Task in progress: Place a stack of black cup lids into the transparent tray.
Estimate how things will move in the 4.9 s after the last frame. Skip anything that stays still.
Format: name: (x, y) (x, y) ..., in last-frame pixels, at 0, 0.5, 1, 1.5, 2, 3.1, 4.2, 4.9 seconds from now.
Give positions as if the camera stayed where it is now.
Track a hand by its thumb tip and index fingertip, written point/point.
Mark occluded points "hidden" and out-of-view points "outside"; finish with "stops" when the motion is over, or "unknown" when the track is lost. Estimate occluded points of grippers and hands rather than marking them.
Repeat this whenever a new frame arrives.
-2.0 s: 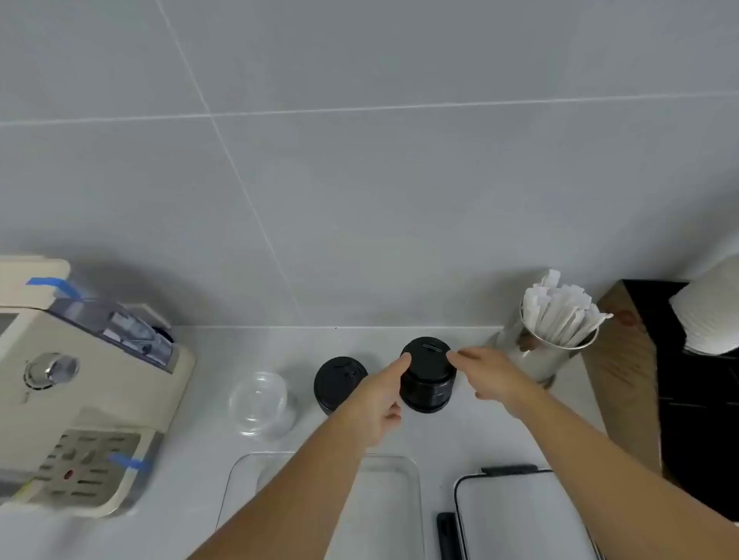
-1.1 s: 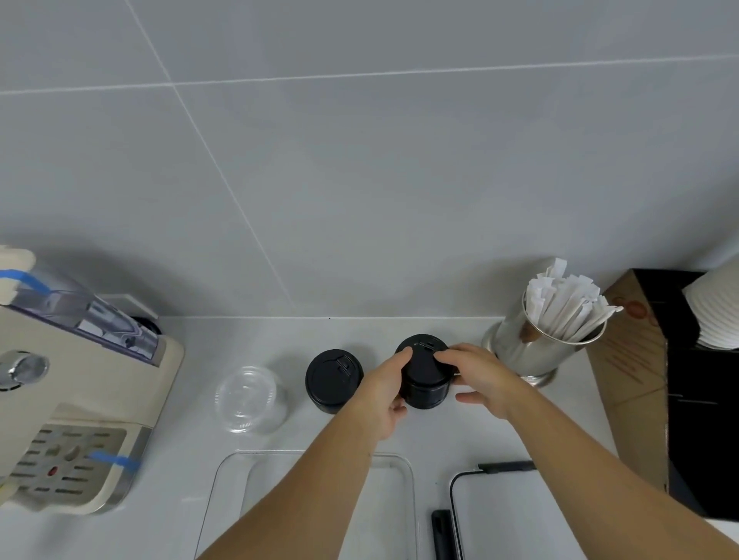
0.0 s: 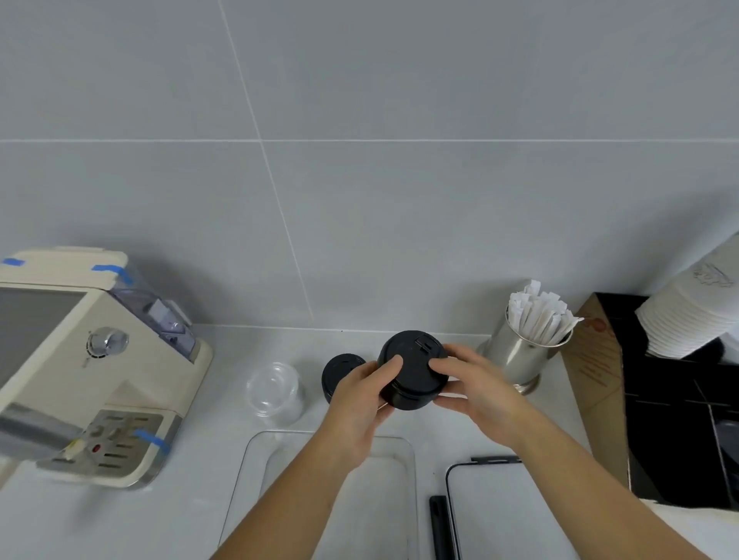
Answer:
stack of black cup lids: (412, 369) (372, 410) (343, 457) (345, 476) (351, 488) (369, 484) (380, 482) (379, 482)
left hand: (401, 360)/(409, 362) (359, 418)/(360, 398) (331, 465)/(321, 435) (351, 491)/(329, 457) (345, 479)/(340, 470) (358, 478)/(364, 467) (355, 465)/(376, 467) (365, 470)/(378, 468)
right hand: (428, 365)/(422, 353) (388, 418)/(383, 398) (361, 473)/(353, 449) (364, 493)/(371, 461) (353, 514)/(359, 489) (381, 494)/(375, 480) (414, 503)/(407, 465) (389, 501)/(396, 451)

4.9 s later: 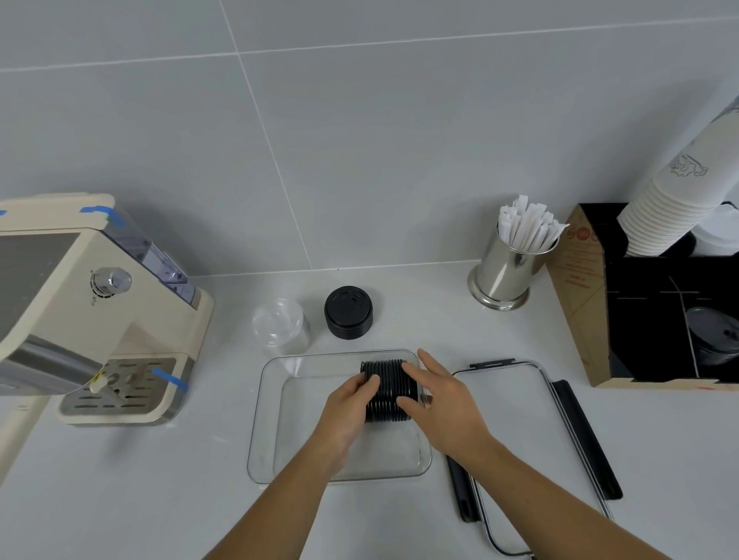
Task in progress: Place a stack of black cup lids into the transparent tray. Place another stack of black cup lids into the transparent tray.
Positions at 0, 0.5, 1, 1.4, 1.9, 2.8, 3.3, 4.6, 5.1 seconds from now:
stack of black cup lids: (349, 312) (349, 312) (349, 312) (349, 312) (349, 312) (349, 312) (348, 307) (350, 279) (346, 283)
left hand: (375, 378)/(386, 375) (381, 384)/(390, 374) (363, 376)/(386, 379) (360, 373)/(381, 378) (335, 390)/(345, 390) (337, 298)/(329, 309) (343, 311)/(338, 317) (344, 290)/(340, 279) (335, 297)/(324, 281)
right hand: (399, 400)/(401, 360) (403, 424)/(404, 378) (407, 429)/(401, 382) (408, 403)/(403, 364) (423, 374)/(417, 367) (389, 288)/(388, 293) (373, 301)/(379, 313) (371, 275)/(367, 267) (369, 280)/(369, 269)

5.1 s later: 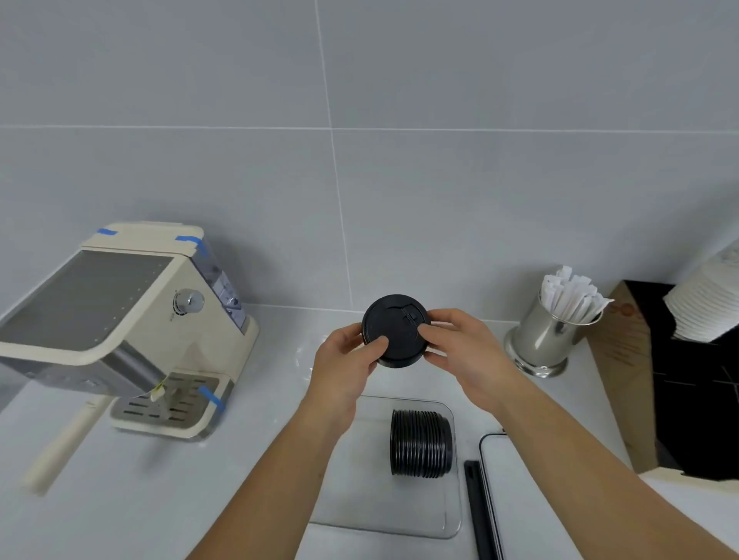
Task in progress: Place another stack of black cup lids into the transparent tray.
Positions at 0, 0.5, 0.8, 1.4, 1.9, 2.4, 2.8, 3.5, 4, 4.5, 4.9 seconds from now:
stack of black cup lids: (396, 330) (405, 354) (409, 373) (414, 417) (409, 426) (413, 470) (415, 485) (418, 491) stops
left hand: (384, 342)/(374, 326) (388, 378)/(370, 331) (389, 419)/(386, 350) (399, 462)/(395, 390) (389, 465)/(390, 402) (397, 511)/(399, 449) (411, 483)/(405, 466) (415, 482)/(416, 480) (417, 489)/(405, 478) (399, 473)/(398, 489) (392, 477)/(394, 491)
right hand: (418, 330)/(417, 319) (426, 374)/(433, 326) (433, 408)/(433, 349) (438, 463)/(434, 393) (429, 472)/(425, 401) (429, 511)/(423, 447) (430, 526)/(423, 456) (434, 517)/(431, 450) (438, 511)/(437, 456) (454, 491)/(437, 476) (456, 488)/(447, 491)

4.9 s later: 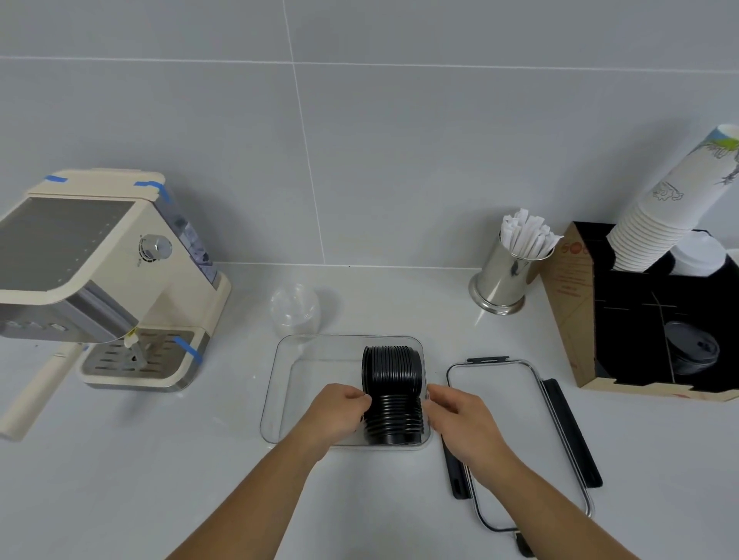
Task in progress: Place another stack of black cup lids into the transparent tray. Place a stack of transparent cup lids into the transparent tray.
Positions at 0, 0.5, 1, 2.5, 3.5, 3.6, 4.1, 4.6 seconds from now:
stack of transparent cup lids: (296, 308) (296, 308) (296, 308) (295, 309) (288, 289) (286, 288) (281, 316) (301, 355)
left hand: (368, 401)/(370, 413) (354, 397)/(355, 407) (264, 358)/(277, 357) (277, 314)/(275, 322) (264, 294)/(263, 295) (262, 294)/(261, 295) (254, 326)/(258, 321) (275, 363)/(276, 360)
right hand: (425, 403)/(417, 405) (424, 390)/(422, 377) (398, 350)/(396, 341) (303, 298)/(301, 298) (299, 278)/(298, 281) (296, 275)/(298, 279) (290, 307)/(293, 301) (302, 349)/(310, 336)

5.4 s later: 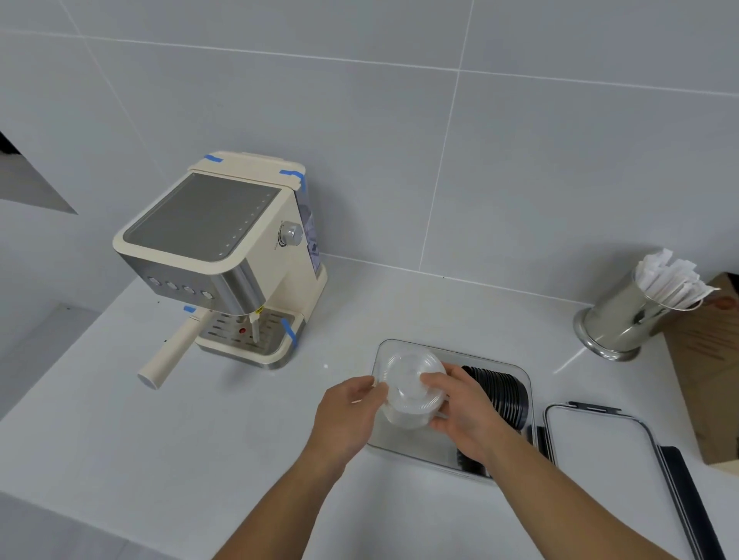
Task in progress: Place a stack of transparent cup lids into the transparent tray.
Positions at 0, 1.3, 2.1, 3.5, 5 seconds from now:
stack of black cup lids: (471, 462) (471, 462) (471, 462) (471, 462) (493, 450)
left hand: (387, 383)/(383, 382) (364, 410)/(367, 401) (364, 414)/(377, 404) (384, 402)/(381, 390) (494, 446)/(487, 445)
right hand: (419, 380)/(421, 371) (408, 397)/(412, 395) (419, 395)/(410, 396) (451, 418)/(439, 412) (511, 477)/(506, 441)

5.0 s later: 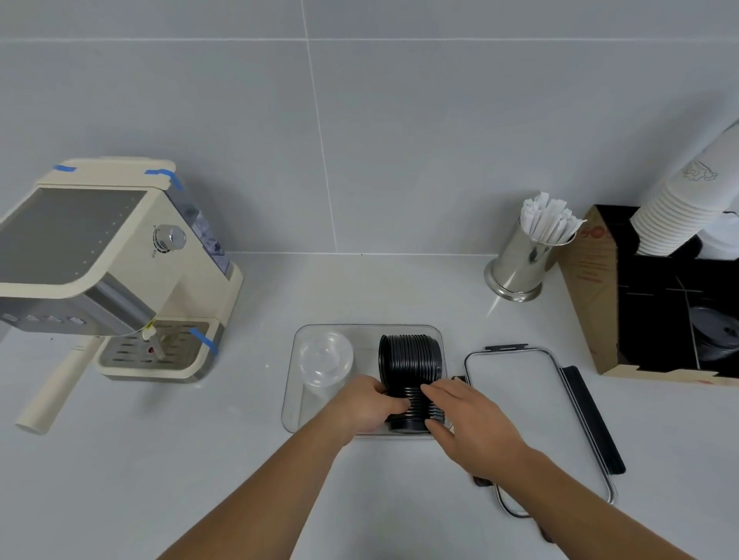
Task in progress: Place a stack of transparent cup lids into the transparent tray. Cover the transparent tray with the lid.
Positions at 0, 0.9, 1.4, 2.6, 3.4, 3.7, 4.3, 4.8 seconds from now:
left hand: (411, 404)/(403, 405) (380, 341)/(396, 347) (391, 329)/(415, 354) (386, 338)/(409, 354) (374, 363)/(382, 365) (382, 385)/(402, 390) (467, 465)/(473, 471) (480, 458)/(483, 461)
right hand: (430, 428)/(425, 396) (415, 368)/(409, 339) (421, 365)/(409, 343) (421, 371)/(418, 352) (437, 369)/(433, 341) (469, 368)/(461, 354) (613, 396)/(594, 394) (652, 427)/(637, 426)

